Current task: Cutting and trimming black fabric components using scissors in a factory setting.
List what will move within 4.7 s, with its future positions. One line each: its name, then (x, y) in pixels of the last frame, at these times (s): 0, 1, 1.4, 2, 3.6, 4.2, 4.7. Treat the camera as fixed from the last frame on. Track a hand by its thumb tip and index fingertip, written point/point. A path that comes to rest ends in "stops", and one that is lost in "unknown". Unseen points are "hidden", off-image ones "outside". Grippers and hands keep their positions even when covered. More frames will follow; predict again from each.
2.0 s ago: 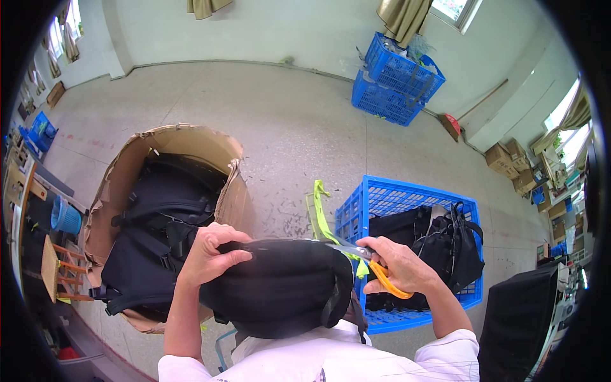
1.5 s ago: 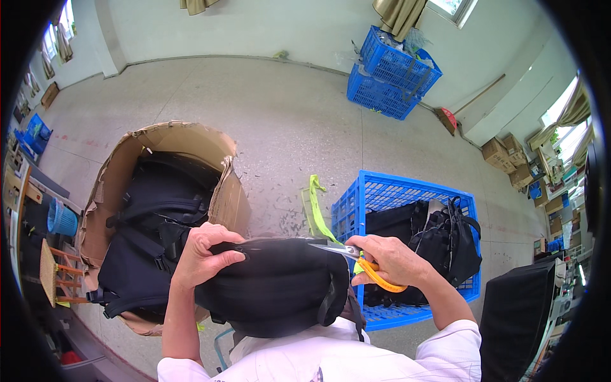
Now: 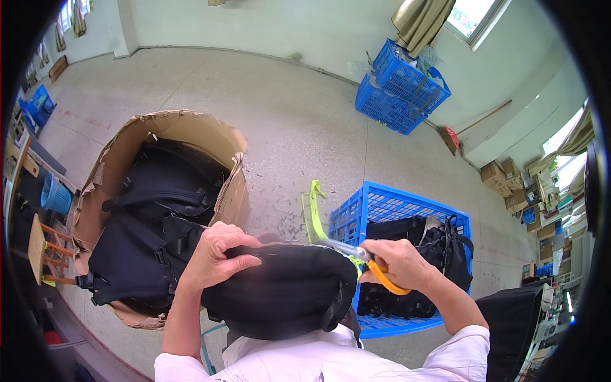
orange and teal handled scissors: (368, 259) (343, 262) (371, 291) (392, 328) (397, 328) (397, 324) (395, 322)
black backpack panel with straps and white lining: (281, 289) (303, 243) (309, 230) (348, 281) (352, 286) stops
right hand: (359, 280)/(363, 249) (327, 268)/(324, 235) (359, 298)/(366, 275) (380, 331)/(396, 316) (382, 341)/(401, 324) (382, 336)/(400, 321) (381, 332)/(398, 318)

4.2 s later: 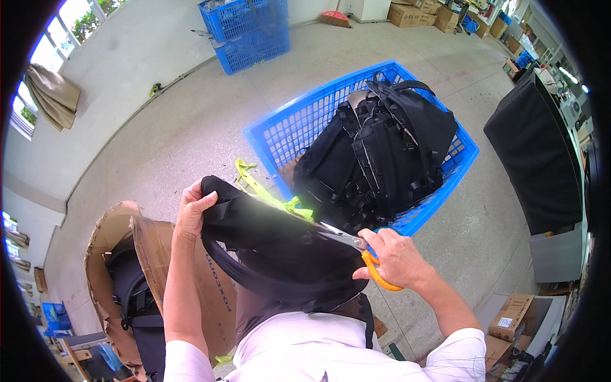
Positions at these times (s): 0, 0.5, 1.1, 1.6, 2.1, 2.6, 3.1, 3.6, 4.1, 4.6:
orange and teal handled scissors: (364, 248) (361, 247) (355, 243) (350, 240) (345, 237) (336, 235) (322, 227) (324, 226) (318, 224) (382, 215)
black backpack panel with straps and white lining: (279, 246) (280, 246) (279, 246) (277, 248) (277, 249) (272, 252) (273, 254) (276, 254) (278, 254) (253, 239)
left hand: (217, 195)/(218, 186) (219, 196)/(220, 189) (221, 198)/(222, 190) (220, 202)/(222, 193) (221, 204)/(222, 195) (223, 208)/(223, 198) (225, 213)/(229, 199) (226, 211)/(231, 197) (230, 211)/(235, 199) (162, 219)/(159, 208)
right hand: (353, 275)/(367, 240) (350, 270)/(362, 239) (344, 263)/(356, 235) (341, 261)/(350, 232) (334, 262)/(344, 228) (328, 260)/(334, 220) (316, 254)/(319, 213) (318, 249)/(326, 217) (311, 248)/(319, 216) (380, 239)/(366, 207)

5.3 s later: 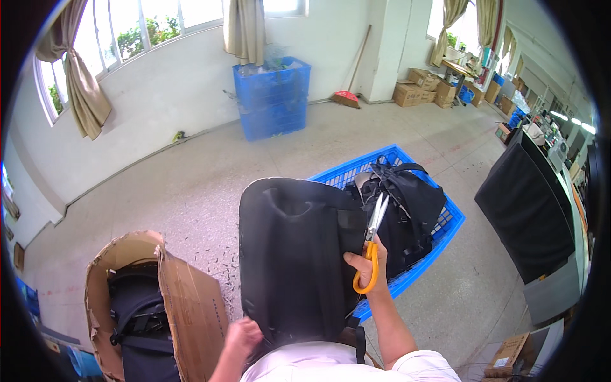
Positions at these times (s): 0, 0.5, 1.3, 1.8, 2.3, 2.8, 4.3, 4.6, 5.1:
orange and teal handled scissors: (369, 243) (305, 252) (312, 286) (273, 279) (263, 268) (259, 269) (315, 233) (338, 229) (326, 251)
black backpack panel with straps and white lining: (299, 260) (255, 293) (255, 303) (240, 301) (238, 298) (236, 301) (219, 301) (124, 315) (104, 339)
left hand: (247, 315)/(245, 314) (246, 254)/(243, 240) (206, 261)/(202, 256) (206, 265)/(205, 257) (214, 266)/(213, 259) (216, 268)/(216, 262) (152, 297)/(146, 282) (60, 333)/(54, 322) unknown
right hand: (344, 255)/(353, 231) (293, 277)/(288, 249) (302, 307)/(307, 275) (269, 301)/(271, 270) (259, 293)/(260, 259) (254, 292)/(258, 258) (305, 242)/(299, 228) (330, 234)/(327, 229) (317, 255)/(318, 247)

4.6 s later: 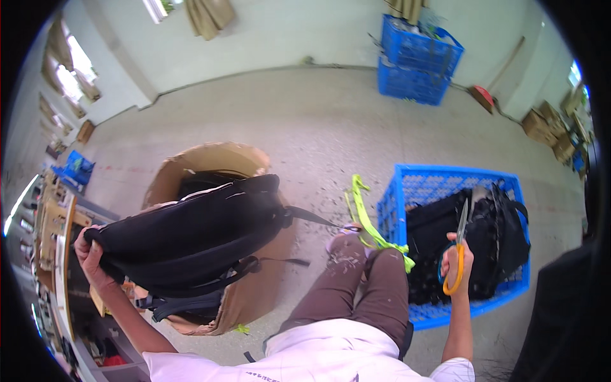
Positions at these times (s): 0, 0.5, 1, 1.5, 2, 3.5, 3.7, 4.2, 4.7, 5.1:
orange and teal handled scissors: (458, 244) (433, 256) (400, 272) (334, 259) (336, 250) (357, 287) (354, 289) (346, 294) (338, 295) (335, 296)
black backpack panel with straps and white lining: (186, 237) (150, 258) (156, 258) (190, 271) (240, 287) (300, 292) (294, 294) (287, 298) (282, 298) (279, 300)
left hand: (95, 244)/(91, 229) (72, 245)/(73, 235) (69, 245)/(67, 235) (86, 240)/(91, 226) (167, 241)/(169, 219) (258, 245)/(254, 242) (252, 249)/(249, 245) (246, 254)/(245, 251) (246, 257)/(244, 253) (243, 259)/(241, 255)
right hand: (450, 246)/(448, 237) (425, 257)/(427, 247) (379, 284)/(394, 246) (316, 287)/(322, 236) (311, 280)/(305, 232) (349, 311)/(360, 281) (345, 313)/(356, 282) (339, 314)/(350, 288) (329, 318)/(342, 287) (326, 322)/(339, 290)

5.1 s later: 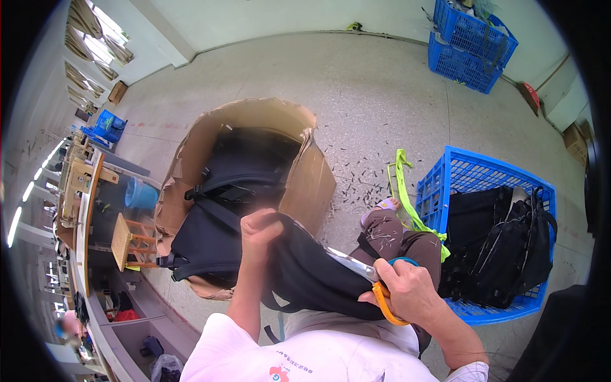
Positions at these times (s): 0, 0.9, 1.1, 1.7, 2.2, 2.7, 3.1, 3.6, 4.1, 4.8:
orange and teal handled scissors: (374, 278) (371, 271) (370, 269) (366, 267) (367, 264) (400, 259) (397, 269) (419, 233) (420, 273) (425, 251)
black backpack panel with straps and white lining: (315, 274) (313, 273) (311, 271) (315, 271) (314, 271) (325, 270) (327, 268) (331, 251) (353, 257) (365, 248)
left hand: (283, 225)/(281, 220) (290, 229)/(285, 223) (289, 229)/(285, 222) (292, 226)/(287, 219) (294, 227)/(289, 219) (278, 220)/(274, 217) (279, 216)/(273, 214) (303, 315)/(302, 308) (344, 310)/(347, 308) (329, 286)/(337, 276)
right hand: (360, 305)/(380, 271) (355, 296)/(377, 263) (355, 294)/(377, 262) (352, 288)/(373, 258) (354, 283)/(375, 256) (385, 286)/(391, 254) (380, 289)/(384, 251) (414, 235)/(428, 210) (406, 268)/(410, 261) (410, 256)/(423, 233)

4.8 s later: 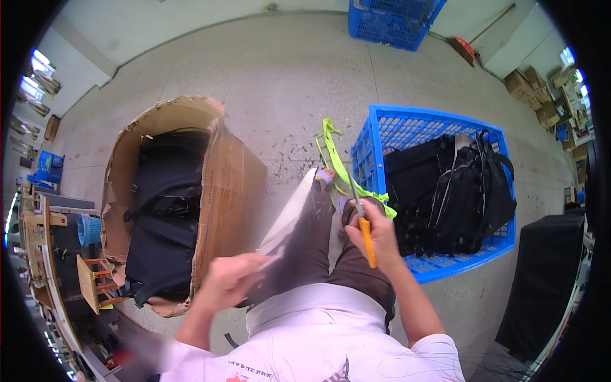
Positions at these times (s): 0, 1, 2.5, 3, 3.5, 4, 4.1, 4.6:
orange and teal handled scissors: (363, 222) (407, 260) (370, 299) (356, 309) (346, 312) (337, 308) (334, 307) (334, 301)
black backpack panel with straps and white lining: (291, 234) (323, 257) (279, 301) (264, 305) (264, 308) (253, 308) (251, 308) (248, 307)
left hand: (265, 281)/(268, 270) (281, 182)/(283, 170) (191, 285)/(179, 268) (186, 291)/(174, 273) (186, 290)/(174, 274) (191, 286)/(179, 271) (192, 284)/(179, 269) (196, 279)/(182, 268)
right hand: (348, 231)/(355, 204) (390, 283)/(397, 240) (378, 339)/(360, 289) (361, 345)/(352, 300) (348, 343)/(346, 303) (335, 338)/(337, 295) (332, 338)/(334, 295) (330, 329)/(336, 289)

